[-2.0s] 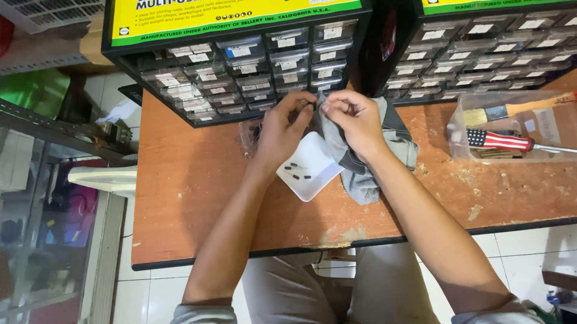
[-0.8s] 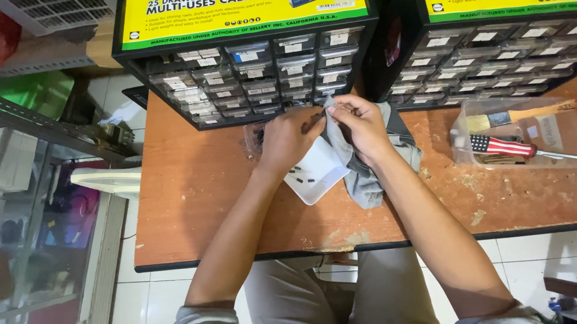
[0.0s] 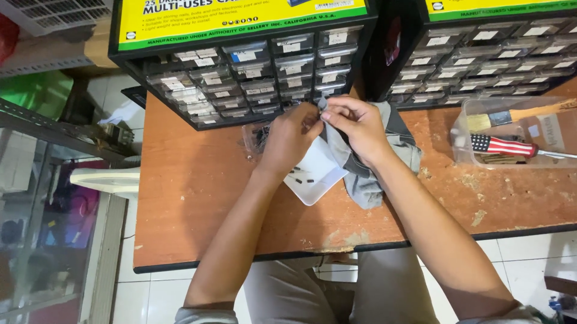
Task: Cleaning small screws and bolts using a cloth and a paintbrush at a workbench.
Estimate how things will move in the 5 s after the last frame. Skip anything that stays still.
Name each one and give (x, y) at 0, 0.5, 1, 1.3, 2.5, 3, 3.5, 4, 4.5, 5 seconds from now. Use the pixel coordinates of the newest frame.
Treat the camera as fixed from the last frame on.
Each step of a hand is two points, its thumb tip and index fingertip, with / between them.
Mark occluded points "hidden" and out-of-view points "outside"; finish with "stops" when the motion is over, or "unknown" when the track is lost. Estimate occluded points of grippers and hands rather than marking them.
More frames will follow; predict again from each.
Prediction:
grey cloth: (371, 155) (370, 155) (363, 153) (360, 147) (362, 151) (367, 155) (371, 155) (375, 156) (376, 154) (368, 151)
white square plastic tray: (312, 171) (312, 171) (312, 171) (312, 171) (312, 171) (312, 171) (312, 171) (317, 191) stops
small black part with thin wire legs: (318, 112) (316, 114) (295, 108) hidden hidden (322, 115) (309, 117) (296, 113) (295, 165) (306, 111)
left hand: (324, 123)/(319, 115) (317, 119)/(317, 110) (296, 115)/(298, 104) (270, 127)/(277, 115) (300, 106)/(301, 99) (319, 118)/(317, 107) (307, 120)/(308, 114) (295, 113)/(295, 106) (290, 166)/(294, 162) (307, 126)/(308, 115)
right hand: (323, 115)/(327, 103) (327, 117)/(329, 105) (333, 101)/(338, 96) (353, 91)/(359, 88) (336, 99)/(341, 91) (329, 112)/(335, 101) (322, 127)/(320, 118) (333, 142)/(326, 150) (341, 111)/(337, 111) (343, 95)/(340, 93)

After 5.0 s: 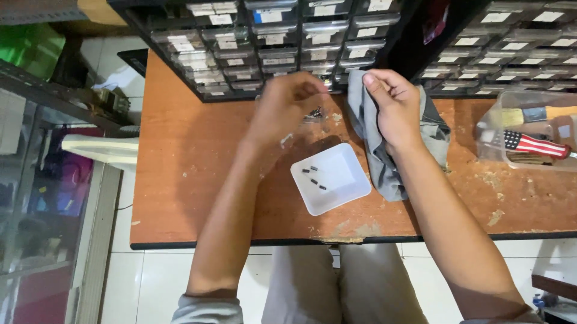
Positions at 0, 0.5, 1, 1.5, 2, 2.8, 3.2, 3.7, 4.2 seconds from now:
left hand: (327, 107)/(330, 95) (327, 105)/(330, 97) (330, 113)/(331, 103) (331, 111)/(331, 103) (328, 105)/(330, 99) (330, 104)/(332, 99) (331, 104)/(336, 101) (333, 106)/(332, 100) (330, 99)/(342, 75)
right hand: (369, 75)/(366, 73) (353, 94)/(358, 79) (336, 111)/(338, 94) (335, 109)/(337, 96) (339, 102)/(341, 90) (340, 103)/(342, 92) (341, 106)/(343, 96) (336, 107)/(338, 96) (341, 99)/(346, 93)

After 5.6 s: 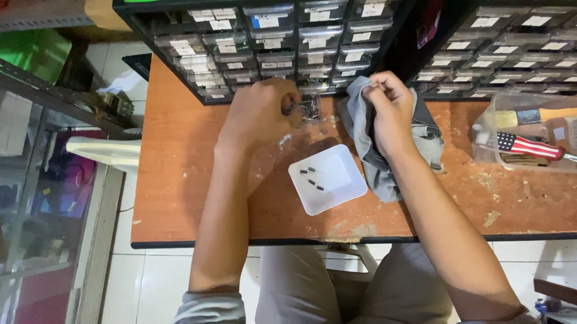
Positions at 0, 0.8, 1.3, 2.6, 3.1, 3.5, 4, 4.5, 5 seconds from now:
white square plastic tray: (327, 179) (323, 164) (320, 165) (320, 172) stops
bunch of small black parts: (311, 177) hidden hidden (322, 163) (318, 172) hidden hidden hidden hidden
left hand: (300, 115)/(295, 107) (312, 166)/(321, 164) (304, 166)/(313, 163) (326, 163)/(327, 147) (312, 178)/(312, 171) (329, 156)/(328, 151) (351, 98)/(358, 90) (337, 107)/(337, 97) (330, 110)/(332, 108)
right hand: (365, 89)/(366, 84) (360, 90)/(362, 84) (359, 91)/(360, 86) (356, 92)/(358, 86) (357, 92)/(358, 87) (355, 92)/(356, 87) (364, 86)/(363, 82) (345, 102)/(347, 95) (339, 102)/(342, 94)

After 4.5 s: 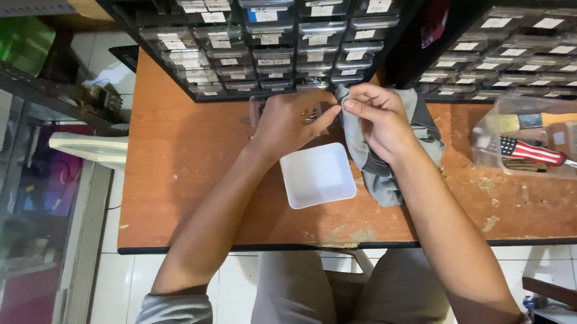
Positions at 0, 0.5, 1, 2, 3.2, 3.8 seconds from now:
left hand: (335, 107)/(336, 98) (328, 110)/(330, 108) (324, 112)/(325, 107) (327, 110)/(330, 107) (328, 106)/(328, 94) (319, 100)/(318, 95)
right hand: (344, 103)/(345, 95) (338, 102)/(341, 94) (333, 105)/(336, 94) (332, 103)/(337, 91) (334, 100)/(338, 92) (274, 265)/(277, 273)

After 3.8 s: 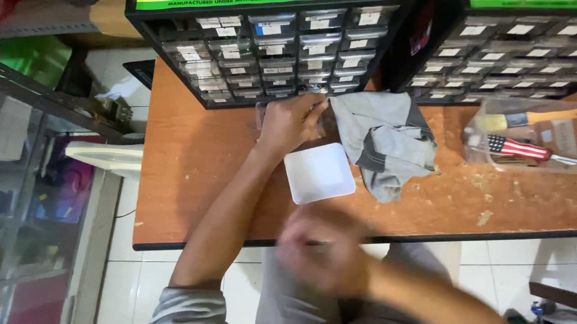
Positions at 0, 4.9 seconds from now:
right hand: (284, 246)/(286, 254) outside/(200, 323)

